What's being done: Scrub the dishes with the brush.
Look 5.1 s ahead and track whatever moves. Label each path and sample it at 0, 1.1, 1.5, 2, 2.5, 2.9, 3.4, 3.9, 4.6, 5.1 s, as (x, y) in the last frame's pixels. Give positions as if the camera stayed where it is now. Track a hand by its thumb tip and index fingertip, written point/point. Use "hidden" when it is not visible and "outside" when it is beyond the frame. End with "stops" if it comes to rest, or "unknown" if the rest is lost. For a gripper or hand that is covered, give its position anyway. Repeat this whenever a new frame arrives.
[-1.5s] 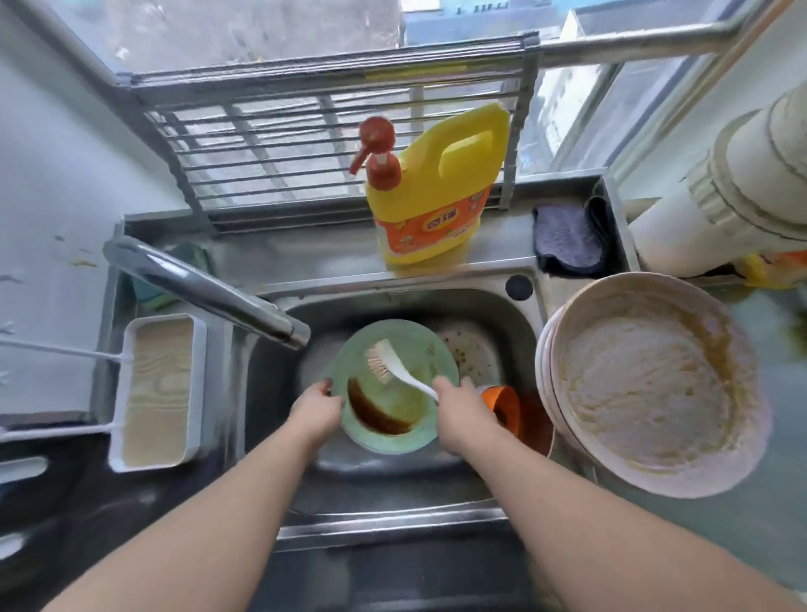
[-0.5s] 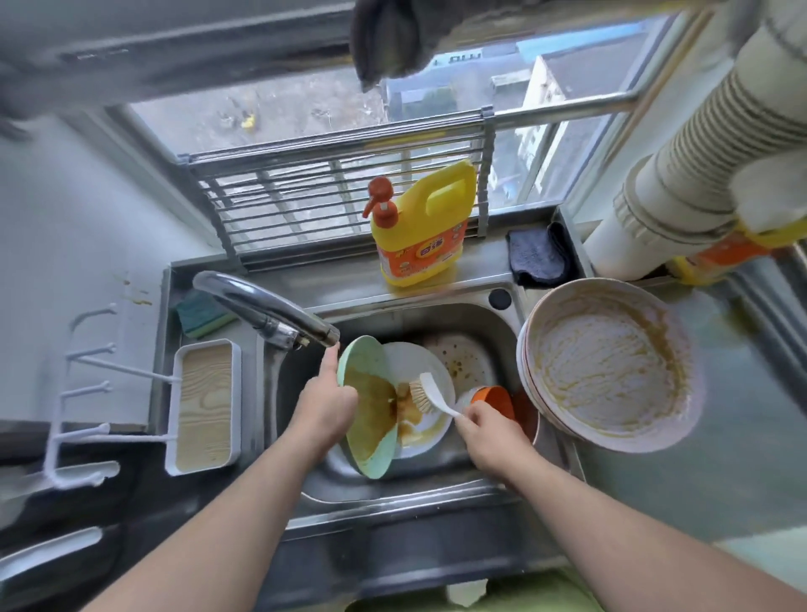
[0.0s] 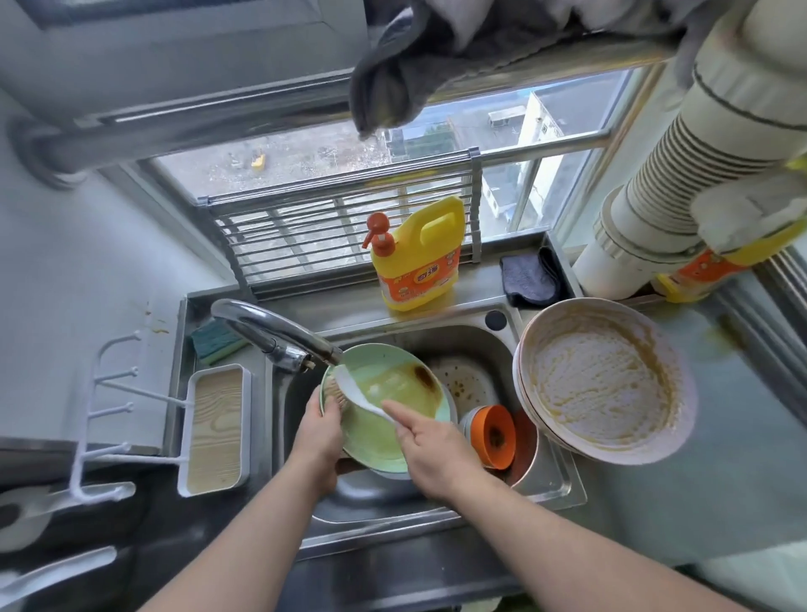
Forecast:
white dish brush: (359, 399) (380, 456) (373, 423) (424, 413) (385, 441) (368, 415) (368, 391) (407, 430) (405, 370) (393, 445)
green plate: (386, 406) (366, 424) (392, 416) (379, 418) (378, 421) (390, 411) (387, 417) (362, 393) (365, 423) (357, 387)
left hand: (331, 394)/(345, 383) (309, 414)/(312, 393) (324, 409)/(339, 399) (318, 414)/(334, 412) (320, 406)/(339, 410) (329, 399)/(348, 398) (329, 408)/(349, 401) (325, 383)/(322, 361) (337, 387)/(345, 362) (319, 367)/(312, 353)
right hand: (395, 418)/(383, 392) (421, 476)/(406, 465) (420, 444)/(403, 429) (472, 456)/(446, 430) (431, 469)/(410, 456) (410, 434)/(392, 420) (401, 413)/(387, 403) (435, 449)/(422, 434) (467, 378)/(408, 361) (423, 473)/(407, 454)

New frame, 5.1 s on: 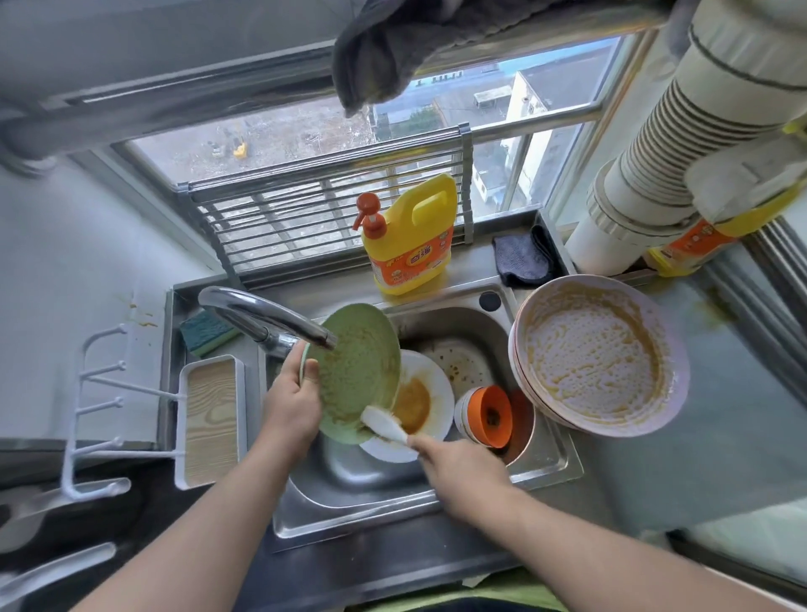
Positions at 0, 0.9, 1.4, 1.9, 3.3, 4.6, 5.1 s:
white dish brush: (392, 429) (420, 372) (391, 363) (422, 397) (656, 325) (399, 371) (396, 415)
green plate: (353, 372) (393, 405) (397, 392) (357, 396) (599, 364) (599, 355) (599, 355)
white plate: (411, 405) (411, 405) (411, 405) (411, 405) (411, 405) (388, 404) (358, 406)
left hand: (314, 354)/(306, 340) (353, 391)/(348, 365) (358, 370)/(353, 354) (295, 383)/(306, 374) (537, 344)/(538, 328) (352, 404)/(352, 390) (323, 387)/(327, 367)
right hand: (422, 454)/(406, 437) (432, 388)/(413, 387) (398, 382)/(383, 382) (458, 413)/(452, 413) (688, 374)/(690, 374) (428, 382)/(425, 383) (433, 435)/(419, 426)

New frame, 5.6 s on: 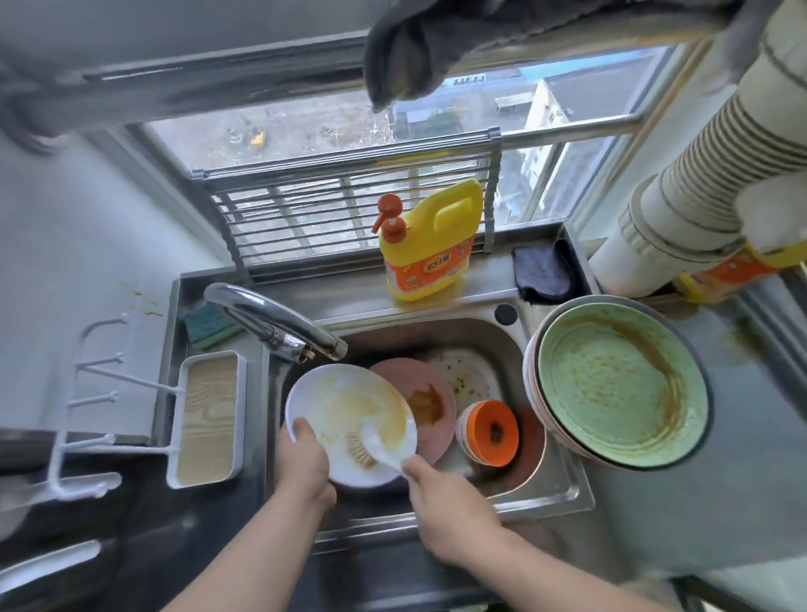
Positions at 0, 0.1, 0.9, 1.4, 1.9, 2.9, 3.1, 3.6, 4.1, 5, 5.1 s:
white dish brush: (378, 449) (356, 435) (361, 434) (407, 395) (387, 387) (357, 401) (366, 434) (396, 357) (395, 453) (430, 437) (389, 440)
white plate: (351, 424) (375, 424) (378, 416) (390, 415) (401, 414) (394, 412) (373, 404) (385, 421) (370, 381) (386, 381) (398, 374)
left hand: (297, 419)/(307, 415) (317, 422)/(329, 416) (318, 407)/(331, 403) (331, 401)/(341, 393) (342, 397)/(359, 391) (334, 394)/(353, 392) (312, 383)/(327, 377) (337, 384)/(348, 372) (321, 378)/(324, 361) (323, 371)/(343, 367) (336, 375)/(354, 368)
right hand: (420, 483)/(411, 479) (398, 465)/(382, 459) (409, 469)/(392, 461) (443, 430)/(426, 411) (420, 414)/(407, 401) (389, 427)/(378, 423) (407, 461)/(399, 460) (437, 397)/(421, 384) (434, 495)/(424, 468) (481, 472)/(459, 442) (441, 479)/(421, 452)

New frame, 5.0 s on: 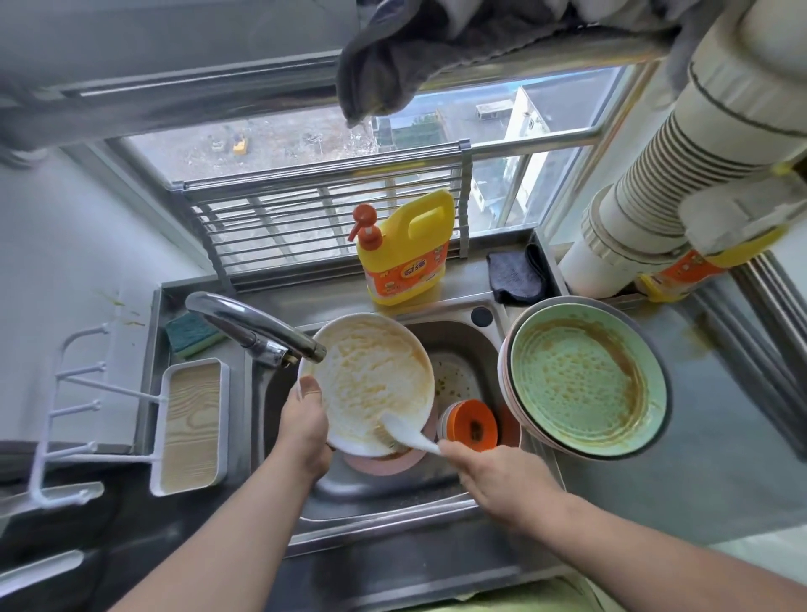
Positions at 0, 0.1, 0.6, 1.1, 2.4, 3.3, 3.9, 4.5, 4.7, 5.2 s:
white dish brush: (409, 435) (369, 439) (387, 376) (349, 407) (571, 329) (389, 417) (380, 398) (379, 391) (376, 389) (423, 385)
white plate: (367, 384) (378, 377) (389, 410) (380, 413) (507, 379) (592, 381) stops
pink plate: (392, 458) (392, 458) (392, 458) (392, 458) (392, 458) (392, 458) (366, 363) (373, 361) (376, 359) (359, 381)
left hand: (305, 376)/(324, 371) (317, 379)/(335, 372) (331, 386)/(352, 385) (314, 394)/(335, 394) (437, 337)/(450, 345) (342, 434)/(325, 417) (333, 430)/(331, 432) (341, 436)/(324, 425) (346, 426)/(332, 421) (331, 413)/(329, 366)
right hand: (457, 467)/(436, 440) (419, 474)/(400, 450) (419, 409)/(408, 396) (387, 444)/(379, 434) (590, 379)/(602, 387) (417, 434)/(421, 432) (410, 409)/(413, 413) (404, 405)/(408, 403) (404, 402)/(405, 401) (444, 400)/(450, 414)

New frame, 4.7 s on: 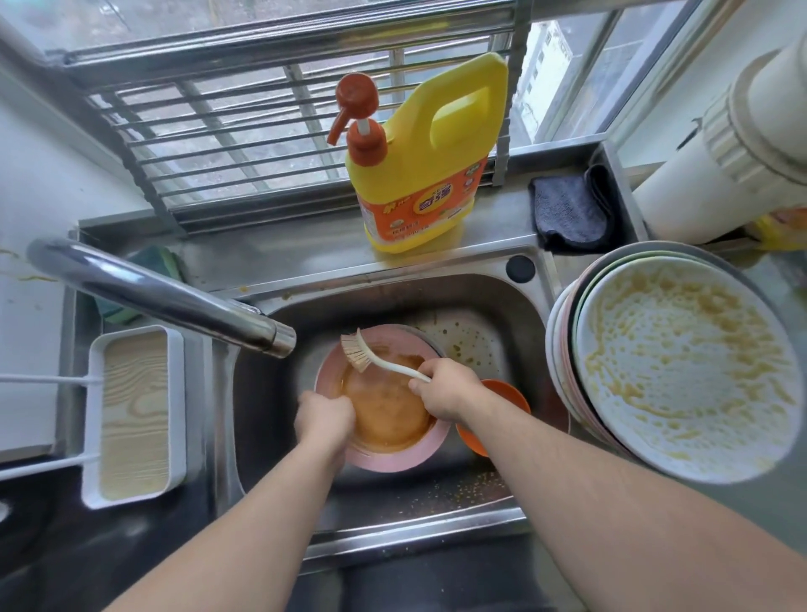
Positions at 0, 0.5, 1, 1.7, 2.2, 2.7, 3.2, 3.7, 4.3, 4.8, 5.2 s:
white dish brush: (378, 360) (441, 362) (371, 433) (387, 370) (421, 404) (349, 427) (398, 350) (356, 344) (385, 338) (422, 356) (387, 447)
pink plate: (383, 397) (342, 423) (387, 428) (363, 428) (350, 404) (365, 395) (389, 404) (380, 393) (367, 403) (347, 399) (356, 381)
left hand: (342, 405)/(325, 396) (317, 404)/(315, 337) (306, 392)/(319, 382) (288, 394)/(302, 379) (275, 385)/(291, 367) (281, 380)/(300, 365) (316, 369)/(334, 358) (293, 364)/(318, 356) (300, 363)/(315, 345) (304, 351)/(323, 327) (312, 318)/(315, 337)
right hand: (414, 378)/(414, 374) (471, 384)/(477, 402) (438, 461)/(403, 425) (424, 414)/(408, 381) (463, 461)/(438, 420) (413, 490)/(386, 443) (439, 389)/(419, 361) (399, 385)/(388, 360) (416, 379)/(403, 363) (480, 409)/(441, 365) (429, 503)/(409, 461)

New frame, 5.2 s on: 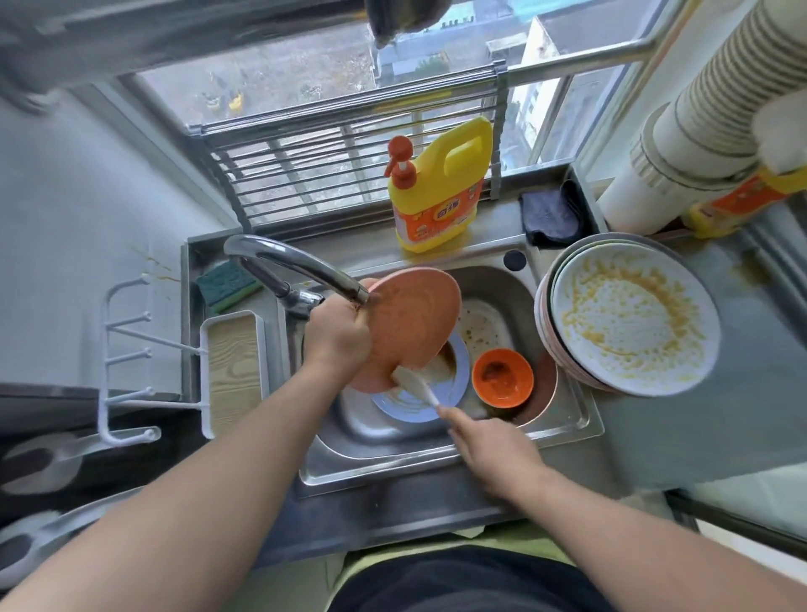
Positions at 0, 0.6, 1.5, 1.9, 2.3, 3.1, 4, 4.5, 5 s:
white dish brush: (420, 390) (393, 315) (420, 385) (362, 332) (450, 370) (417, 314) (702, 281) (417, 348) (406, 347)
pink plate: (402, 327) (412, 336) (394, 322) (397, 303) (392, 344) (416, 349) (630, 316) (647, 320) (647, 320)
blue plate: (426, 379) (426, 379) (426, 379) (426, 379) (426, 379) (426, 379) (426, 379) (426, 379) (401, 315)
left hand: (369, 291)/(368, 308) (366, 299)/(375, 310) (320, 317)/(336, 311) (341, 334)/(359, 323) (332, 324)/(351, 309) (358, 323)/(373, 313) (586, 303)/(580, 287) (365, 378)/(360, 373) (385, 380)/(387, 378)
right hand: (453, 427)/(436, 400) (421, 361)/(410, 339) (457, 414)/(444, 404) (390, 358)/(378, 355) (484, 395)/(471, 383) (442, 345)/(434, 336) (726, 332)/(736, 340) (467, 380)/(457, 369) (451, 360)/(444, 361)

